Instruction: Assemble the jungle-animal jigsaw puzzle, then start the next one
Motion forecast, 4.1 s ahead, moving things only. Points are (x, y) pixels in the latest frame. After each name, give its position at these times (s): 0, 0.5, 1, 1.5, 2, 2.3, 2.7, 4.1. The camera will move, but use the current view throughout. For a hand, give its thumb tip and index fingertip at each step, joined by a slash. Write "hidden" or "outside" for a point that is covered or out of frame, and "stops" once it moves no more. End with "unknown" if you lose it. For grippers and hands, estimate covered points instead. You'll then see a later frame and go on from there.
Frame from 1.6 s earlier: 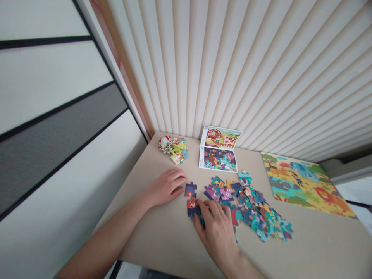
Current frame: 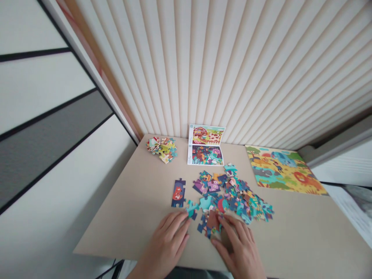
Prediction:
brown puzzle piece: (213, 220) (218, 224) (239, 205) (241, 204) hidden hidden hidden hidden
teal and navy puzzle piece: (192, 209) (195, 214) (198, 221) (195, 222) (194, 222) (193, 224) (194, 227) (210, 216)
dark blue puzzle piece: (204, 226) (204, 226) (204, 226) (211, 226) (246, 204) hidden hidden hidden
navy puzzle piece with orange and green pattern: hidden hidden hidden hidden (212, 226) (212, 226) (213, 230) (261, 208)
left hand: (185, 235)/(192, 224) (187, 237)/(199, 227) (194, 229)/(199, 215) (193, 228)/(194, 212) (193, 230)/(192, 210) (191, 235)/(193, 214) (188, 233)/(190, 222) (165, 201)/(169, 193)
right hand: (218, 239)/(219, 219) (226, 234)/(223, 218) (246, 217)/(244, 203) (215, 237)/(215, 220) (242, 207)/(243, 194) (221, 236)/(217, 218) (221, 239)/(216, 222) (256, 208)/(256, 196)

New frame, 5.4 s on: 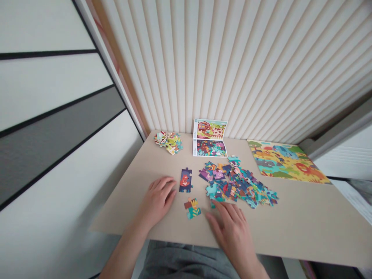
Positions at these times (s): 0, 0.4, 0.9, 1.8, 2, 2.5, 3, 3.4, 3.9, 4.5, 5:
light turquoise puzzle piece: (212, 190) (212, 190) (212, 190) (211, 192) (211, 197) (214, 200) (213, 202) (237, 186) (242, 183) stops
left hand: (173, 191)/(177, 184) (181, 202)/(182, 202) (181, 201)/(183, 203) (179, 201)/(182, 203) (180, 200)/(182, 203) (180, 200)/(182, 203) (180, 200)/(182, 203) (179, 200)/(183, 201) (189, 221)/(190, 207) (187, 216)/(192, 201) (188, 215)/(195, 201)
right hand: (209, 217)/(211, 205) (217, 212)/(221, 201) (213, 205)/(217, 193) (211, 201)/(211, 191) (215, 204)/(212, 193) (219, 206)/(212, 194) (218, 209)/(206, 193) (241, 193)/(235, 180) (247, 192)/(242, 182) (247, 192)/(244, 185) (241, 195)/(240, 186)

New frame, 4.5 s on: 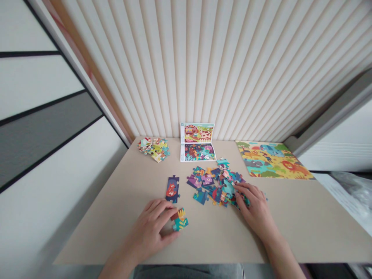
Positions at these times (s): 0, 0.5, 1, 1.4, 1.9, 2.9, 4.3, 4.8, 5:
light turquoise puzzle piece: (228, 188) (229, 190) (229, 190) (227, 189) (217, 195) stops
left hand: (174, 230)/(179, 212) (175, 228)/(182, 211) (174, 226)/(182, 211) (174, 226)/(182, 210) (160, 205)/(165, 197) stops
right hand: (237, 196)/(233, 189) (230, 199)/(230, 189) (233, 198)/(230, 191) (235, 197)/(230, 188) (218, 217)/(209, 212) (200, 216)/(195, 204) (249, 206)/(247, 194) (228, 208)/(226, 193) (223, 206)/(222, 191)

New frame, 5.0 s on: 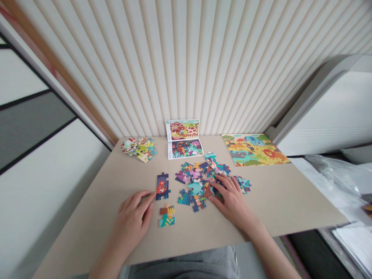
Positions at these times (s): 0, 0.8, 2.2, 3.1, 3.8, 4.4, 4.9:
brown puzzle piece: (208, 190) (214, 183) (208, 192) hidden (216, 181) stops
puzzle piece with yellow leaf and brown corner: (167, 216) (167, 216) (167, 216) (167, 216) (169, 219) (193, 222) (193, 222)
left hand: (150, 205)/(156, 194) (149, 205)/(157, 194) (151, 207)/(161, 191) (153, 208)/(161, 194) (153, 207)/(162, 194) (154, 207)/(161, 194) (175, 215)/(186, 203)
right hand: (212, 196)/(210, 183) (220, 189)/(219, 178) (215, 191)/(214, 183) (198, 201)/(193, 189) (171, 228)/(165, 218) (207, 214)/(200, 207) (205, 210)/(205, 197)

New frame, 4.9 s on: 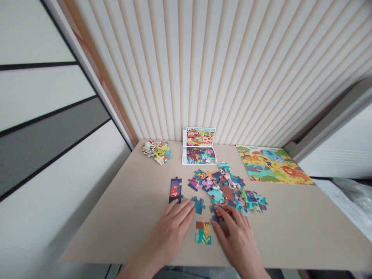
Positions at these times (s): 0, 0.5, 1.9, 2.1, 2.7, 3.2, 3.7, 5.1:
blue puzzle piece with teal foliage: (198, 205) (192, 211) (173, 221) (173, 222) (178, 218) (209, 208) (220, 199) (223, 226)
navy puzzle piece with orange stripes: (217, 212) (221, 216) (198, 199) stops
left hand: (186, 222)/(197, 211) (186, 228)/(196, 220) (163, 231)/(170, 212) (164, 232)/(172, 215) (173, 227)/(171, 208) (184, 221)/(187, 204) (168, 210)/(172, 195) (169, 210)/(172, 194)
right hand: (216, 222)/(217, 208) (222, 224)/(221, 209) (226, 222)/(222, 217) (221, 222)/(217, 218) (207, 229)/(201, 221) (213, 211)/(211, 200) (225, 200)/(222, 190) (239, 199)/(234, 190)

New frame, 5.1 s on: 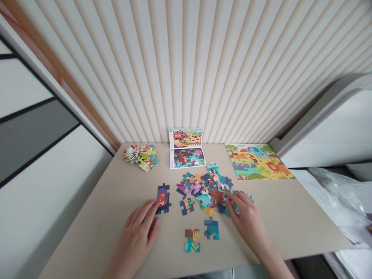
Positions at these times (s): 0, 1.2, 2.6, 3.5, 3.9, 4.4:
pink and teal puzzle piece: hidden (222, 171) (186, 227) (153, 177) (157, 180) (156, 180)
left hand: (156, 220)/(159, 203) (161, 218)/(164, 201) (184, 231)/(194, 209) (154, 182)/(152, 173) stops
right hand: (227, 202)/(222, 193) (227, 173)/(225, 168) (188, 217)/(187, 183) (211, 186)/(209, 175) (213, 185)/(205, 175) (209, 184)/(207, 181)

